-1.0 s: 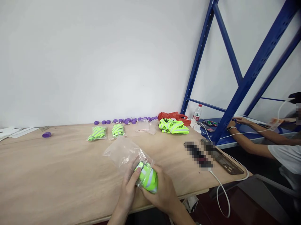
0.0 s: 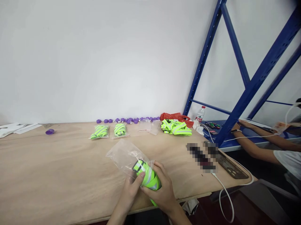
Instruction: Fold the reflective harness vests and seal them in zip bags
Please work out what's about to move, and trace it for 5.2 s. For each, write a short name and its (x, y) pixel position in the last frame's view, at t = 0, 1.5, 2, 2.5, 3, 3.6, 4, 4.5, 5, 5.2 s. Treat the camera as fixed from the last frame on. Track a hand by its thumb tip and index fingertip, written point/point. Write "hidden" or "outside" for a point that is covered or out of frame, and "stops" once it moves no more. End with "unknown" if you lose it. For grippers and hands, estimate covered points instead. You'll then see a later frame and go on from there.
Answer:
neon green reflective harness vest: (148, 175) (141, 171) (142, 172) (138, 172) (135, 169) (133, 169) (132, 167) (129, 168) (125, 168) (124, 163)
clear plastic zip bag: (129, 159) (121, 166) (132, 163) (128, 165) (131, 165) (127, 166) (129, 165) (130, 167) (127, 169) (125, 165)
left hand: (142, 171)/(143, 163) (141, 170)/(135, 162) (147, 178)/(146, 166) (144, 171)/(140, 166) (146, 176)/(142, 170) (141, 173)/(137, 171) (146, 176)/(140, 171) (146, 181)/(142, 175) (142, 180)/(141, 175) (138, 177)/(138, 174)
right hand: (143, 183)/(148, 164) (145, 175)/(149, 165) (151, 173)/(148, 166) (149, 178)/(146, 167) (146, 176)/(143, 169) (145, 176)/(146, 170) (144, 176)/(144, 178) (139, 181)/(139, 182) (138, 184)/(134, 179) (138, 191)/(135, 175)

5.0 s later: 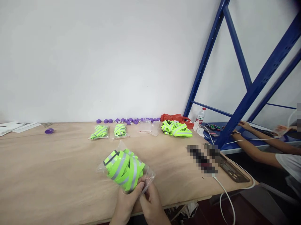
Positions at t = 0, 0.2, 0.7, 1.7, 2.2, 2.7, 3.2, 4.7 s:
neon green reflective harness vest: (125, 169) (123, 164) (138, 172) (147, 179) (145, 181) (142, 185) (141, 186) (144, 194)
clear plastic zip bag: (127, 170) (125, 166) (139, 177) (147, 176) (145, 179) (142, 182) (141, 183) (144, 191)
left hand: (142, 181)/(140, 176) (138, 179)/(138, 175) (142, 187)/(147, 188) (139, 160)/(137, 160) (135, 160)/(135, 164) (136, 161)/(136, 163) (134, 160)/(134, 162) (140, 165)/(137, 170)
right hand: (138, 186)/(134, 180) (138, 193)/(135, 176) (155, 185)/(145, 177) (157, 157)/(149, 158) (158, 157)/(154, 159) (153, 159)/(152, 161) (156, 159)/(154, 160) (147, 163)/(147, 167)

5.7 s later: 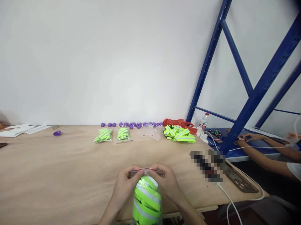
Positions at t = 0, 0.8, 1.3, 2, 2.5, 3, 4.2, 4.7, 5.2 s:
neon green reflective harness vest: (147, 201) (138, 148) (140, 126) (135, 134) stops
clear plastic zip bag: (147, 198) (138, 147) (140, 126) (135, 136) stops
neon green reflective harness vest: (183, 134) (183, 134) (183, 134) (178, 134) (181, 125) (145, 109) (140, 125) (131, 134) (136, 153)
left hand: (146, 170)/(145, 174) (136, 135)/(136, 136) (139, 124)/(140, 126) (135, 147)/(140, 143) (129, 152)/(134, 150) (149, 117)/(150, 116) (97, 121)/(93, 126) (102, 104)/(110, 98) (130, 113)/(138, 118)
right hand: (147, 170)/(147, 174) (164, 157)/(160, 153) (176, 165)/(172, 163) (180, 136)/(179, 129) (185, 110)/(185, 110) (161, 64)/(165, 65) (177, 118)/(181, 119) (178, 145)/(171, 136) (151, 136)/(150, 136)

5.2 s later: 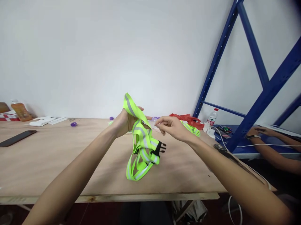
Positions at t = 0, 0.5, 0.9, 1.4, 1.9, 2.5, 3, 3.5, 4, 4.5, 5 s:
neon green reflective harness vest: (141, 141) (142, 140) (143, 144) (151, 156) (159, 125) (156, 124) (140, 97) (140, 112) (140, 129) (136, 126) (141, 137)
left hand: (137, 104)/(143, 109) (132, 105)/(135, 107) (129, 115)/(131, 113) (141, 134)/(141, 118) (155, 145)/(150, 140) (127, 116)/(126, 117) (95, 73)/(98, 80) unknown
right hand: (155, 125)/(155, 126) (156, 141)/(153, 135) (167, 135)/(170, 137) (172, 109)/(173, 112) (170, 87)/(173, 77) (198, 84)/(199, 68) (220, 79)/(217, 71) (154, 106)/(155, 97) (163, 97)/(166, 89) (149, 109)/(155, 103) (141, 117)/(141, 114)

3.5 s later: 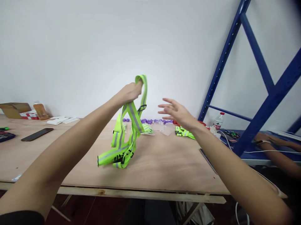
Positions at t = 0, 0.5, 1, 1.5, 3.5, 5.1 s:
neon green reflective harness vest: (148, 113) (147, 129) (144, 126) (148, 135) (143, 157) (146, 157)
right hand: (162, 108)/(162, 100) (170, 100)/(172, 93) (159, 109)/(163, 105) (151, 117)/(149, 115) (179, 138)/(183, 139) (190, 156)/(192, 152)

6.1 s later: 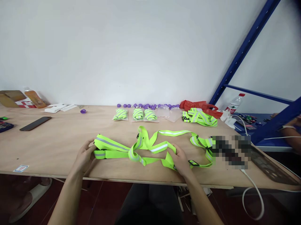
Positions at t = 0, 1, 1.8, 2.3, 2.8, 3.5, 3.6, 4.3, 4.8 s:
neon green reflective harness vest: (150, 148) (154, 152) (153, 145) (154, 151) (159, 148) (164, 146) (164, 145) (160, 151) (159, 146)
left hand: (101, 144)/(100, 139) (130, 159)/(139, 155) (123, 163)/(127, 162) (134, 146)/(133, 143) (130, 141)/(125, 131) (153, 159)/(161, 158) (152, 158)/(157, 150) (148, 149)/(147, 146) (129, 131)/(131, 129)
right hand: (167, 147)/(166, 147) (143, 144)/(138, 146) (164, 109)/(167, 109) (154, 112)/(154, 106) (150, 151)/(150, 139) (163, 141)/(160, 136) (165, 142)/(161, 136) (168, 156)/(166, 147) (167, 158)/(159, 151)

